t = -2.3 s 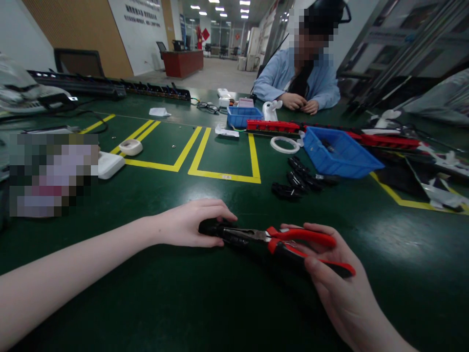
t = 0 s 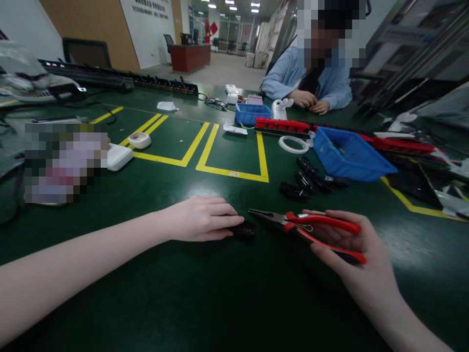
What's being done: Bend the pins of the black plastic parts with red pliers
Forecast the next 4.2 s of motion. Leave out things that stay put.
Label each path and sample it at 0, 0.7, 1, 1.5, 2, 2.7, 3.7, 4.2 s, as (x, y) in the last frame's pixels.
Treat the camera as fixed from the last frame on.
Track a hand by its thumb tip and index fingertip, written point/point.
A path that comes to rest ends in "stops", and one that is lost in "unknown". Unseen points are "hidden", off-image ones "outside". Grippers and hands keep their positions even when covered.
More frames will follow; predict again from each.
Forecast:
red-handled needle-nose pliers: (305, 227) (286, 219) (278, 213) stops
black plastic part: (241, 230) (240, 226) (239, 227) (223, 221) (223, 219) (231, 213) (231, 220) (227, 214)
small metal pin: hidden hidden hidden hidden (232, 224) (240, 215) hidden hidden
left hand: (228, 231)/(243, 221) (230, 225)/(237, 225) (234, 227)/(237, 228) (233, 214)/(231, 217) (229, 239)/(239, 214) (240, 233)/(244, 206) (239, 242)/(242, 215) (236, 227)/(241, 210)
right hand: (309, 238)/(323, 213) (295, 239)/(301, 209) (288, 247)/(275, 231) (231, 215)/(222, 211) (241, 221)/(237, 225) (249, 213)/(243, 218) (250, 223)/(243, 230) (246, 219)/(242, 217)

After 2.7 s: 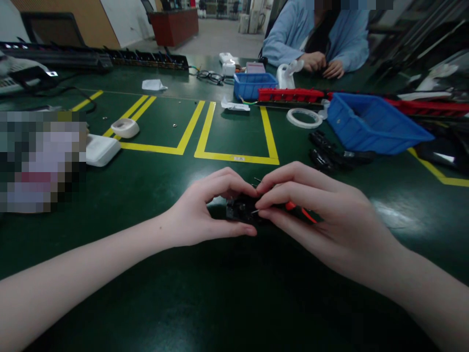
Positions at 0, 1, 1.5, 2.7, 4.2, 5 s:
red-handled needle-nose pliers: (299, 210) (299, 210) (299, 210) (306, 216) (303, 226) (304, 224)
left hand: (257, 234)/(258, 199) (255, 243)/(257, 210) (249, 223)/(253, 202) (244, 215)/(251, 199) (244, 218)/(255, 201) (241, 219)/(243, 215)
right hand: (267, 209)/(259, 215) (269, 222)/(260, 230) (262, 215)/(256, 212) (305, 226)/(303, 202) (299, 236)/(296, 211) (303, 231)/(299, 201)

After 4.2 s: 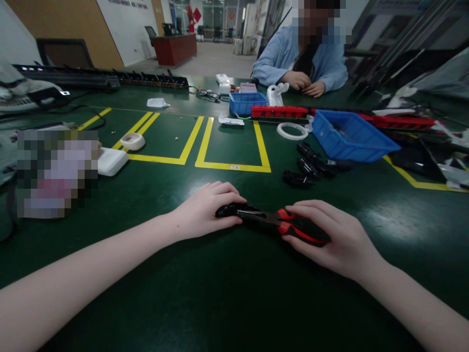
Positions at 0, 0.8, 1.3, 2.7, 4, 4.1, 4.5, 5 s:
left hand: (240, 219)/(249, 204) (237, 220)/(239, 216) (238, 219)/(238, 216) (238, 220)/(241, 216) stops

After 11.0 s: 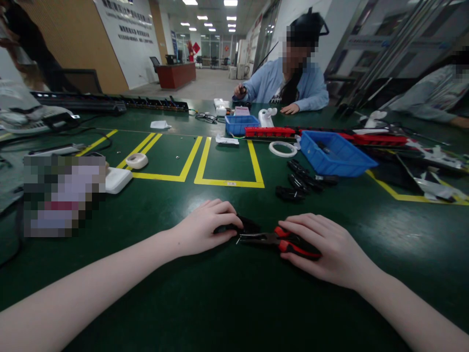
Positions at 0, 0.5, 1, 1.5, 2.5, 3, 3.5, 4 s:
red-handled needle-nose pliers: (285, 241) (285, 241) (285, 242) (290, 238) (304, 224) stops
black plastic part: (237, 226) (237, 225) (237, 225) (239, 225) (239, 218) (238, 215) (241, 215) (241, 219)
left hand: (233, 231)/(241, 228) (233, 231)/(242, 229) (233, 231)/(241, 227) (233, 231)/(243, 226) (232, 224)/(238, 216) stops
right hand: (286, 248)/(279, 225) (286, 250)/(280, 227) (286, 250)/(282, 228) (289, 245)/(285, 222) (257, 240)/(248, 236) (243, 235)/(240, 238) (243, 230)/(244, 234) (256, 216)/(246, 211)

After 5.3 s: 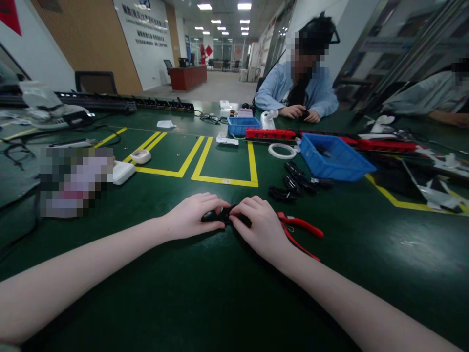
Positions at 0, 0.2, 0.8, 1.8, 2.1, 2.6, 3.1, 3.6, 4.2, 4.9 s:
black plastic part: (223, 216) (223, 215) (220, 218) (222, 218) (227, 219) (226, 222) (221, 221) (221, 225) stops
small metal pin: hidden hidden hidden hidden (243, 213) (235, 219) (229, 224) hidden hidden hidden
left hand: (225, 224)/(230, 210) (225, 225)/(230, 210) (225, 227)/(228, 214) (223, 226)/(231, 213) (221, 227)/(232, 214) (220, 227)/(231, 214) (220, 231)/(223, 216) (221, 235)/(224, 220) (221, 234)/(221, 222) (221, 235)/(220, 224)
right hand: (233, 215)/(231, 219) (233, 215)/(232, 219) (230, 216)/(228, 219) (234, 217)/(231, 220) (253, 222)/(245, 220) unknown

